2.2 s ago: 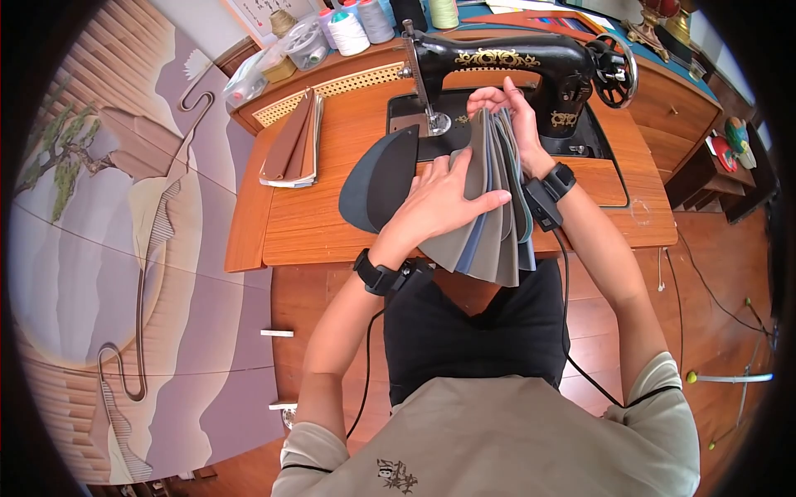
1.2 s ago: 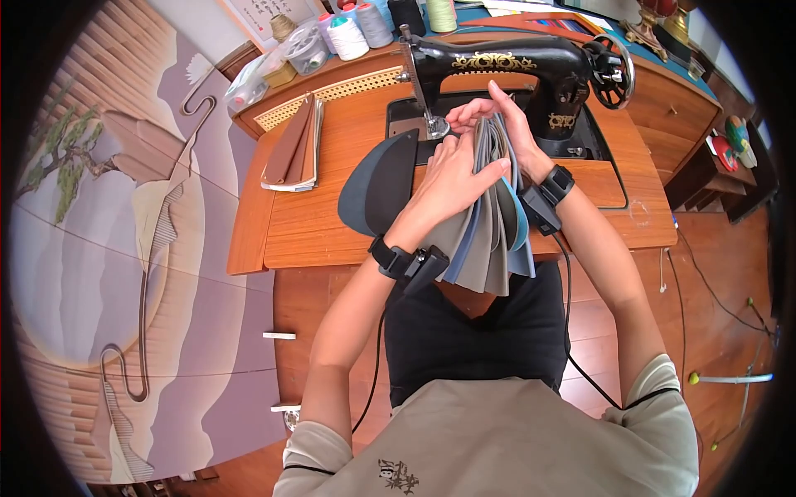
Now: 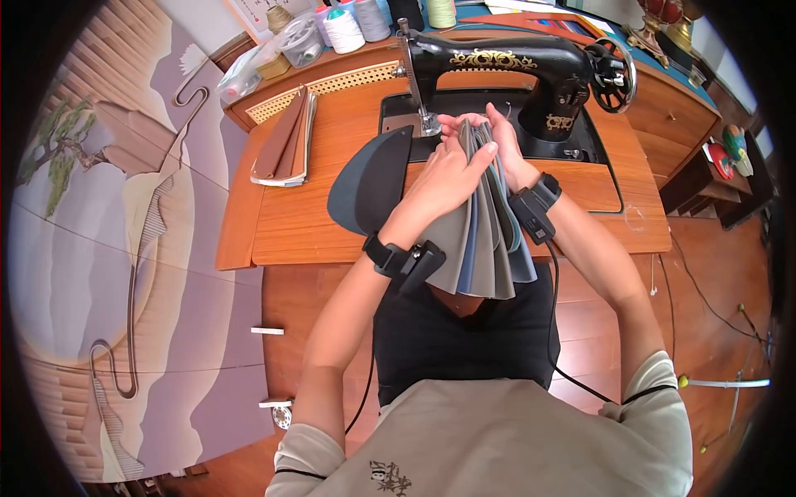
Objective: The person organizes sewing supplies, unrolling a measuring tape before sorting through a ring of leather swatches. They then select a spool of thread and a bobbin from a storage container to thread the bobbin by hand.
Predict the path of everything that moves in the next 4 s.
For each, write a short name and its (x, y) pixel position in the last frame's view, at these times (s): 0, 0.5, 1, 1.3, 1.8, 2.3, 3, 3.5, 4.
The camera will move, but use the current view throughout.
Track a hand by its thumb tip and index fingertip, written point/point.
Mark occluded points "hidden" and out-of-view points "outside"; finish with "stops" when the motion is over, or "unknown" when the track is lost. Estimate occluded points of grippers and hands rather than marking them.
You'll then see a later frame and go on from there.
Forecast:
black and teal leather swatch pair: (369, 181) (369, 181) (369, 181) (369, 181) (369, 181) (380, 201) (420, 179) (422, 186) (454, 148)
left hand: (489, 146)/(454, 132) (458, 136)/(448, 134) (459, 121)/(442, 123) (469, 120)/(454, 124) (432, 136)/(422, 139) (408, 149)/(389, 139) (426, 147)/(435, 119) (426, 139)/(445, 112) (433, 144)/(454, 115)
right hand: (490, 105)/(458, 120) (491, 90)/(450, 114) (484, 88)/(433, 120) (482, 90)/(436, 116) (489, 85)/(460, 132) (488, 85)/(458, 126) (478, 90)/(454, 125) stops

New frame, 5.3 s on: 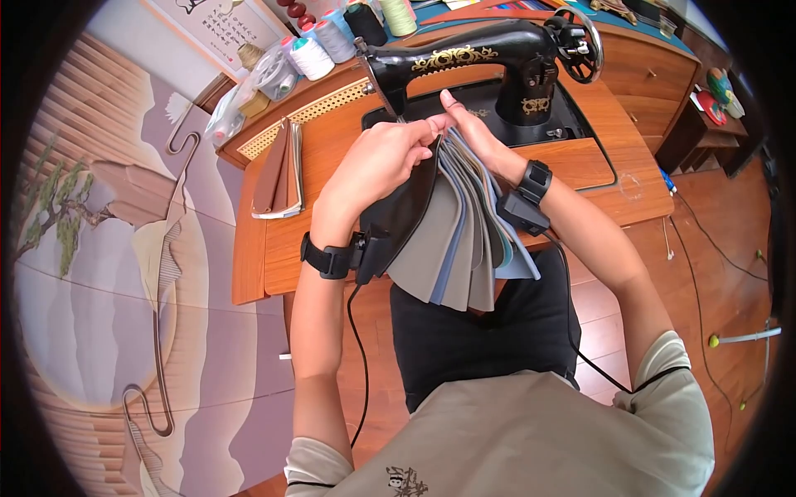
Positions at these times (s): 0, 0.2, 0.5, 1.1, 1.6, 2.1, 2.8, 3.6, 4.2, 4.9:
ring of grey and blue leather swatches: (463, 221) (464, 223) (461, 223) (459, 208) (448, 137) (427, 81) (418, 80) (419, 84) (403, 109) (397, 84)
black and teal leather swatch pair: (400, 211) (405, 211) (409, 213) (402, 196) (399, 136) (390, 87) (382, 80) (354, 91) (298, 112) (346, 81)
left hand: (427, 151)/(427, 143) (435, 144)/(434, 140) (429, 146)/(431, 138) (445, 119)/(435, 115) (377, 82)/(377, 78) (367, 53)/(362, 46) (373, 40)/(364, 39) (375, 41)/(367, 41) (343, 25)/(336, 40) (352, 22)/(341, 31)
right hand: (444, 92)/(434, 137) (457, 85)/(442, 134) (454, 88)/(436, 132) (476, 68)/(456, 117) (409, 2)/(419, 69) outside/(407, 31) outside/(413, 25) outside/(418, 22) outside/(360, 3) outside/(370, 10)

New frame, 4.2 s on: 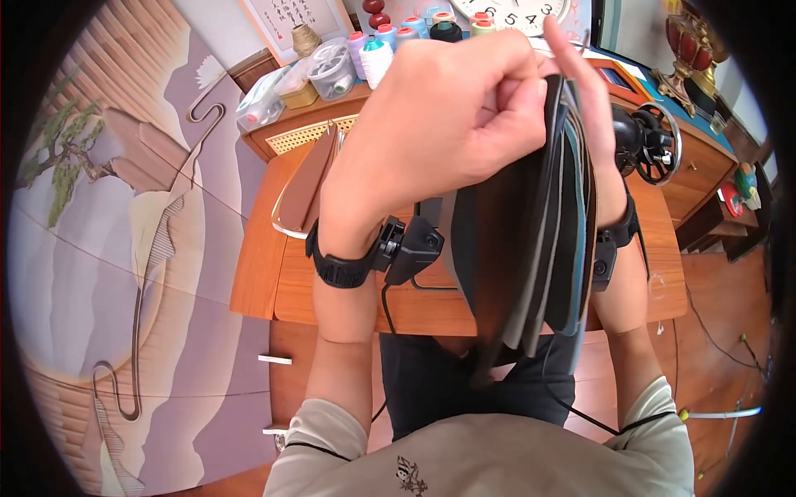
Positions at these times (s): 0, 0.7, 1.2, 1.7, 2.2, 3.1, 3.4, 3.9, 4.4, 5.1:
ring of grey and blue leather swatches: (547, 217) (553, 188) (497, 178) (533, 168) (570, 165) (573, 178) (579, 175) (556, 138) (550, 151) (550, 170)
black and teal leather swatch pair: (500, 230) (511, 184) (466, 186) (501, 173) (539, 156) (547, 185) (549, 179) (532, 141) (524, 154) (526, 172)
left hand: (524, 84)/(506, 97) (523, 79)/(509, 84) (474, 89)/(454, 85) (540, 50)/(524, 56) (578, 84)/(554, 47) (597, 149)/(572, 105) (598, 138)/(582, 102) (555, 66)/(540, 45) (573, 93)/(551, 67) (572, 104)/(567, 75)
right hand: (579, 69)/(522, 49) (608, 23)/(543, 73) (518, 31)/(498, 84) (588, 47)/(576, 57) (610, 34)/(600, 46) (600, 24)/(588, 39) (608, 14)/(582, 31) (566, 35)/outside (564, 43)/(540, 13) (581, 46)/(560, 45)

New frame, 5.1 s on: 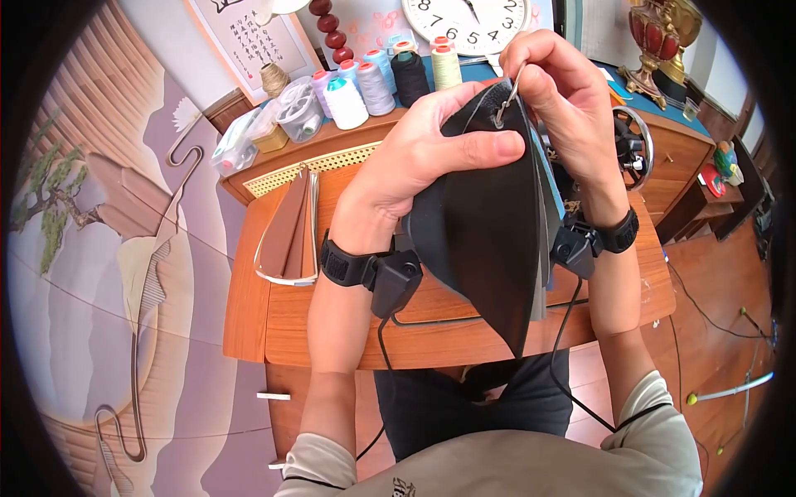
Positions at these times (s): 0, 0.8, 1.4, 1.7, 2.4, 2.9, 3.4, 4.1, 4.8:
ring of grey and blue leather swatches: (504, 211) (502, 214) (432, 160) (406, 158) (479, 113) (520, 55) (512, 70) (304, 227) (335, 207)
black and teal leather swatch pair: (479, 217) (483, 223) (394, 189) (406, 164) (501, 133) (558, 96) (531, 115) (266, 205) (311, 187)
left hand: (518, 145)/(518, 105) (530, 143)/(518, 102) (324, 95)/(352, 50) (410, 81)/(381, 45) (462, 103)/(371, 47) (488, 98)/(430, 23) (516, 140)/(463, 29) (275, 270)/(258, 242) (308, 208)/(310, 205)
right hand: (527, 76)/(508, 74) (514, 67)/(485, 65) (509, 105)/(428, 42) (401, 188)/(414, 67) (496, 67)/(494, 44) (589, 36)/(556, 30) (593, 42)/(559, 23) (491, 123)/(438, 71) (541, 148)/(455, 81)

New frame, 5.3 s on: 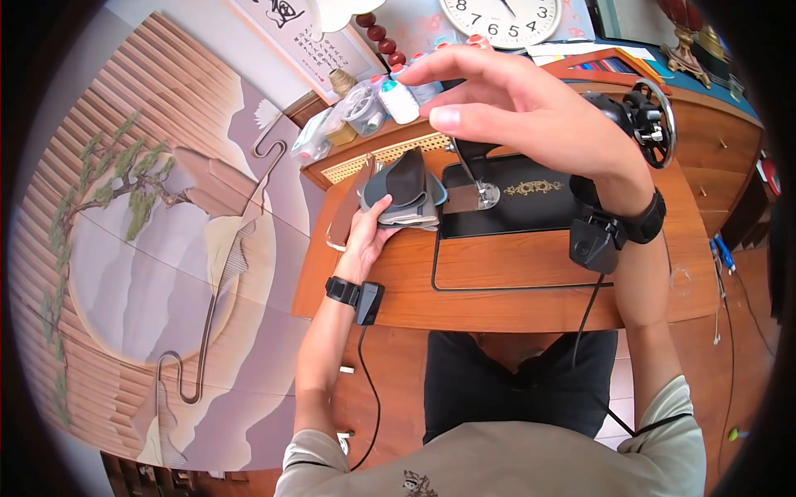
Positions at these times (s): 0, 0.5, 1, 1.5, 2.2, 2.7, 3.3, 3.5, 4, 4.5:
black and teal leather swatch pair: (398, 181) (413, 183) stops
clear plastic box with labeled lid: (312, 137) (312, 137) (312, 137) (311, 141) (315, 130) (305, 143) (383, 219) (457, 257) (461, 274) (446, 277)
left hand: (389, 197)/(391, 193) (405, 206)/(395, 194) (395, 209)/(383, 190) (312, 161)/(288, 158) (327, 147)/(296, 142) (306, 151)/(282, 159) (358, 263)/(329, 229) (434, 307)/(402, 256) (451, 311)/(429, 253) (440, 303)/(421, 248)
right hand: (436, 124)/(409, 94) (451, 104)/(418, 75) (461, 89)/(430, 67) (447, 95)/(420, 76) (436, 112)/(419, 89) (442, 120)/(418, 95) (419, 192)/(398, 151) (450, 253)/(414, 205) (505, 299)/(452, 243) (481, 280)/(452, 263)

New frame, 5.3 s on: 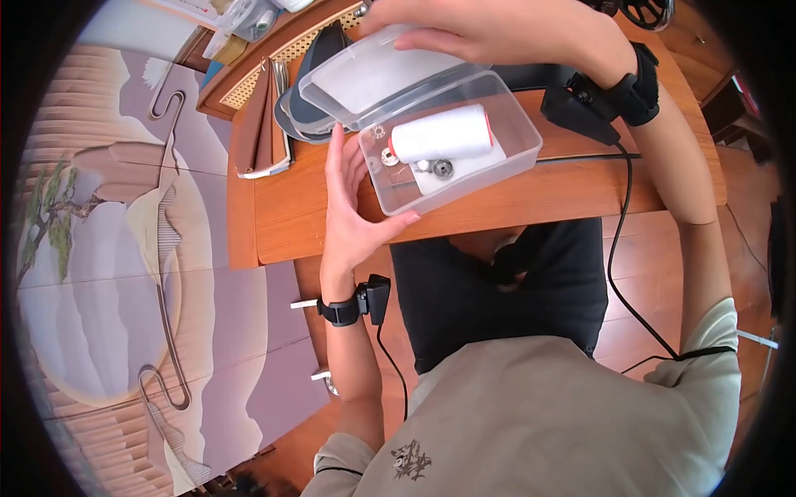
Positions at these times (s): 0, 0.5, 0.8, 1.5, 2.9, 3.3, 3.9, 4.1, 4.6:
clear plastic box with labeled lid: (445, 137) (447, 132) (450, 128) (455, 81) hidden hidden (466, 75) (460, 82) (434, 97)
white thread spool with red core: (442, 135) (442, 135) (442, 135) (442, 135) hidden hidden (331, 168) (319, 168) (297, 169)
left hand: (423, 217)/(337, 125) (416, 210)/(367, 133) (420, 204)/(389, 138) (417, 186)/(414, 148) unknown
right hand: (409, 42)/(396, 24) outside outside outside unknown

